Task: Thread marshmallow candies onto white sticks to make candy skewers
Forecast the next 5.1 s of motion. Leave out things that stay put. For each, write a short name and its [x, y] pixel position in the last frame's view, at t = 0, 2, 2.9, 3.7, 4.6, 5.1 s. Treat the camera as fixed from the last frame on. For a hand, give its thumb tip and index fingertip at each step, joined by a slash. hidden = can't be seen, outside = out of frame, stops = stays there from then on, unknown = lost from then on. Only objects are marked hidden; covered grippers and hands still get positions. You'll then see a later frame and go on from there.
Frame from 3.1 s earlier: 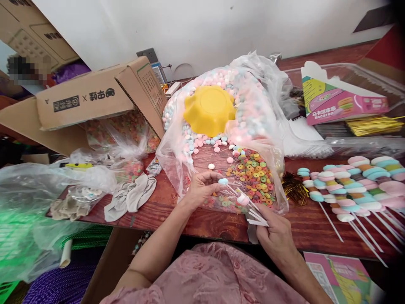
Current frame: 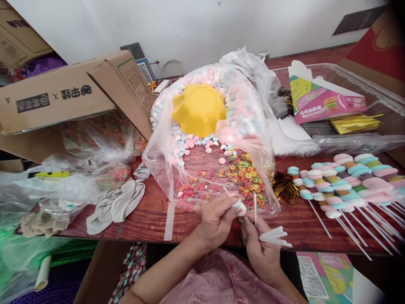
marshmallow candy skewer: [240, 209] [261, 208] [249, 207] [246, 204] [251, 205] [254, 205]
bunch of white sticks: [273, 237] [293, 246] [266, 225] [282, 226] [291, 232] [295, 235]
blue marshmallow: [237, 207] [259, 205] [246, 204] [243, 199] [249, 202] [253, 203]
white marshmallow: [236, 203] [257, 201] [243, 201] [240, 196] [248, 198] [251, 199]
orange candy ring: hidden hidden [232, 190] [236, 189] [244, 192] [248, 194]
right hand: [244, 222]/[236, 216] [267, 219]/[262, 217] [261, 225]/[252, 213] [253, 217]/[247, 212] unknown

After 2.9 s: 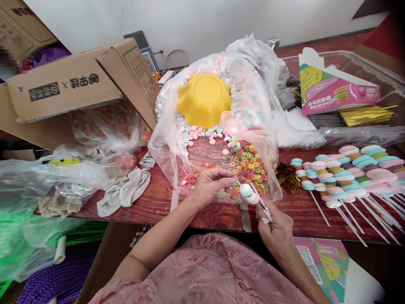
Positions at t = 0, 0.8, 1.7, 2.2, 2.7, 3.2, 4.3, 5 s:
bunch of white sticks: [266, 212] [282, 212] [290, 218] [294, 221] [293, 219] [278, 216] [280, 224] [272, 222]
white marshmallow: [245, 189] [243, 184] [249, 187] [253, 188] [253, 186] [244, 186] [244, 190] [240, 188]
orange candy ring: [235, 177] [238, 179] [246, 182] [250, 183] [250, 180] [241, 181] [241, 185] [236, 183]
left hand: [238, 182]/[235, 178] [231, 166]/[232, 155] [227, 153]/[226, 156] [220, 135]/[221, 137] [221, 149]/[219, 151] [204, 163]/[209, 164] [219, 144]/[225, 143] [218, 164]/[220, 157]
right hand: [262, 212]/[253, 200] [254, 204]/[249, 200] unknown

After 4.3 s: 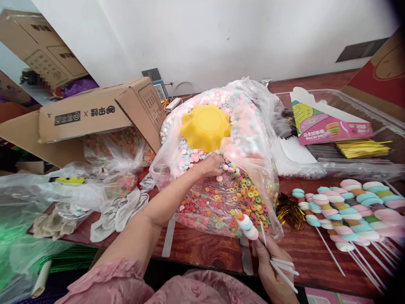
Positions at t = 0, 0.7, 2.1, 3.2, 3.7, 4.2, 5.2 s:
marshmallow candy skewer: [249, 229] [244, 226] [229, 231] [402, 220] hidden hidden hidden
bunch of white sticks: [283, 270] [275, 266] [240, 264] outside [383, 258] [349, 267] [350, 279]
blue marshmallow: [247, 225] [242, 223] [228, 228] hidden hidden hidden hidden
white marshmallow: [244, 222] [239, 219] [225, 224] hidden hidden hidden hidden
orange candy ring: [240, 216] [234, 214] [224, 219] hidden hidden hidden hidden
blue marshmallow: hidden [213, 191] [220, 213] hidden hidden hidden hidden
left hand: [220, 169]/[225, 168] [216, 194]/[219, 186] [219, 218]/[225, 208] [209, 215]/[207, 199] [209, 224]/[215, 220] unknown
right hand: [255, 240]/[250, 234] [252, 242]/[246, 238] [245, 255]/[232, 245] outside unknown

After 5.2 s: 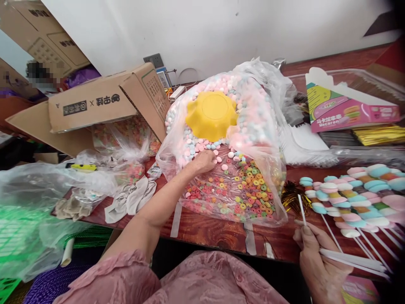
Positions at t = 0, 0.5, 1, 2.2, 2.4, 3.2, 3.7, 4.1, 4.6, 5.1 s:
bunch of white sticks: [353, 261] [347, 259] [357, 292] [246, 239] [247, 245] [264, 243] [270, 244] [266, 237] [277, 239] [266, 233]
single white skewer stick: [302, 211] [298, 210] [303, 221] [241, 215] [239, 217] [242, 218] [247, 224] [246, 212] [256, 210] [265, 190]
pink marshmallow: hidden hidden [222, 162] [226, 200] [227, 201] [232, 204] [240, 212] [253, 219] [262, 217] [268, 198]
left hand: [214, 162]/[214, 164] [216, 159]/[217, 162] [223, 164]/[226, 163] [226, 204]/[233, 200] [226, 209]/[237, 203] [237, 216]/[236, 195] [233, 223]/[247, 209] [242, 229]/[250, 213] [241, 226]/[252, 216] unknown
right hand: [302, 227]/[297, 223] [300, 226]/[295, 224] [303, 237]/[299, 232] [261, 238]/[246, 223] [255, 238]/[244, 224] [253, 236]/[244, 233] [257, 239]/[246, 232] [263, 235]/[247, 227] [275, 235]/[262, 220] [264, 221]/[265, 197]

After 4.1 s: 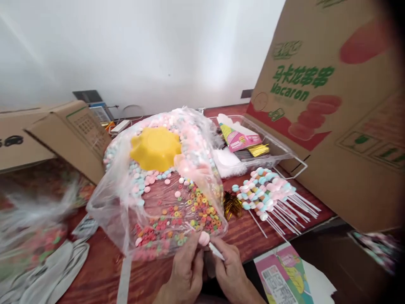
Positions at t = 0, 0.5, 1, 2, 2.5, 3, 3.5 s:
bunch of white sticks: [216, 251] [225, 249] [214, 247] [286, 225] [281, 217] [277, 210] [275, 171]
single white skewer stick: [197, 234] [205, 229] [207, 207] [267, 216] [265, 208] [263, 201] [262, 165]
pink marshmallow: [204, 239] [211, 233] [211, 213] [271, 219] [268, 212] [266, 205] [263, 171]
pink macaron display carton: [238, 135] [238, 135] [238, 135] [241, 133] [234, 119] [224, 131] [228, 139]
right hand: [214, 250]/[201, 250] [222, 245]/[211, 235] [211, 236]/[208, 214] [265, 224]/[263, 211] unknown

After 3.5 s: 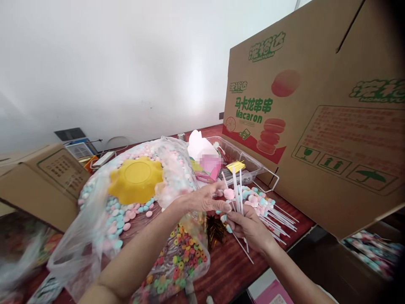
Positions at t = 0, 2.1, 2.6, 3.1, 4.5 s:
bunch of white sticks: [239, 193] hidden hidden hidden outside
single white skewer stick: [227, 188] hidden hidden hidden outside
pink marshmallow: [229, 194] hidden hidden hidden outside
red keypad mobile phone: hidden [224, 149] [244, 159] [216, 207] [209, 231]
right hand: [225, 211]/[229, 220] [219, 149]/[224, 144] [239, 160]/[243, 158] [210, 220]/[220, 192] [201, 243]/[208, 217]

